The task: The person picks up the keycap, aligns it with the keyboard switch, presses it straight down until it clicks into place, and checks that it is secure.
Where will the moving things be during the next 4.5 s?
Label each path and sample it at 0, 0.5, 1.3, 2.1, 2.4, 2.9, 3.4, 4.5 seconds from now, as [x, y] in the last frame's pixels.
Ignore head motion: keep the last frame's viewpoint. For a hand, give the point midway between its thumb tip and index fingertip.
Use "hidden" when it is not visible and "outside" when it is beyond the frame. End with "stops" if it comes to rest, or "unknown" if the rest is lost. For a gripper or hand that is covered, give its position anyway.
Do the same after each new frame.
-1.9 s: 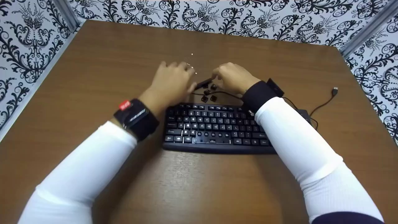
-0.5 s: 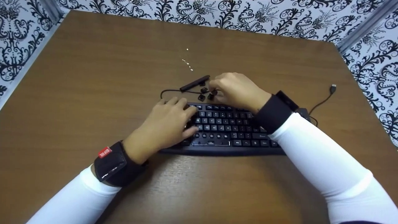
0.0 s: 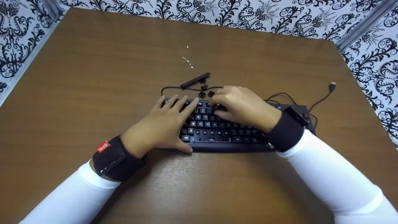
small black keycap: [215, 107] [213, 122] [218, 131] stops
right hand: [214, 112] [211, 126] [219, 136] [220, 134] [219, 135] [220, 135] [217, 137] [203, 82]

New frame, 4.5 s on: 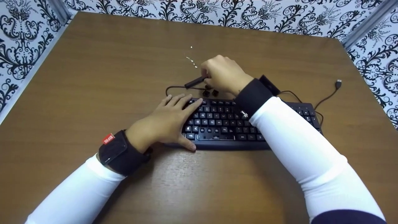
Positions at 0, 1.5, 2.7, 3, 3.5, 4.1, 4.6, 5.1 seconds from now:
small black keycap: [208, 87] [207, 87] [228, 123] [232, 129] stops
right hand: [207, 81] [209, 87] [225, 127] [230, 133] stops

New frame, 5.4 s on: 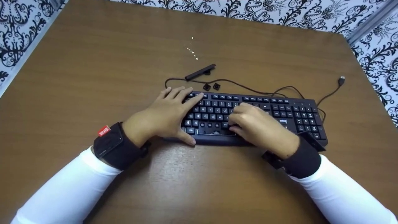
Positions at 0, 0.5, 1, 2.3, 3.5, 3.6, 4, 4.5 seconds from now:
small black keycap: [216, 86] [216, 86] [216, 87] [220, 85] [235, 107] [235, 108] [240, 114] [238, 113]
right hand: [233, 130] [229, 111] [219, 88] [222, 89] [235, 111] [236, 113] [241, 118] [239, 115]

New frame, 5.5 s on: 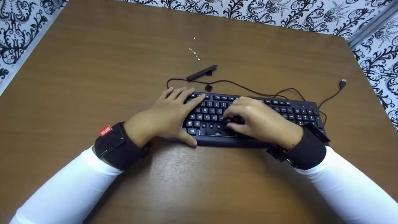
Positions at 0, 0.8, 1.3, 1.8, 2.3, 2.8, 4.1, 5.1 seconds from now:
small black keycap: [227, 121] [219, 125] [218, 125] [219, 125] [219, 126] [217, 126] [211, 125] [211, 125]
right hand: [226, 124] [218, 129] [218, 128] [219, 128] [218, 129] [218, 130] [210, 89] [210, 91]

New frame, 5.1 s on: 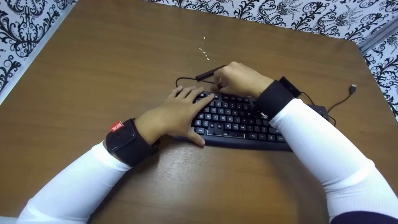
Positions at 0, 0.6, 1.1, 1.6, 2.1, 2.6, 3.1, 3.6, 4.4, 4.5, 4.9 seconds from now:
small black keycap: [220, 86] [228, 95] [232, 107] [234, 113] [233, 113] [233, 113] [233, 114] [232, 116] [216, 125] stops
right hand: [219, 91] [229, 97] [231, 112] [234, 116] [233, 117] [234, 115] [233, 117] [232, 119] [217, 128] stops

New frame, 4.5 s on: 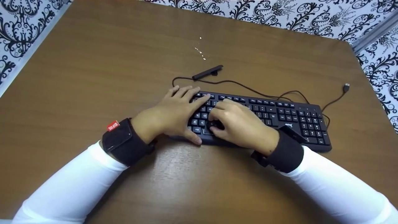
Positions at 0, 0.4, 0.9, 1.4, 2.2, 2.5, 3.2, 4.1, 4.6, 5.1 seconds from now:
right hand: [213, 126] [211, 127] [210, 126] [210, 126] [209, 127] [209, 127] [208, 127] [213, 124] [211, 120] [220, 84]

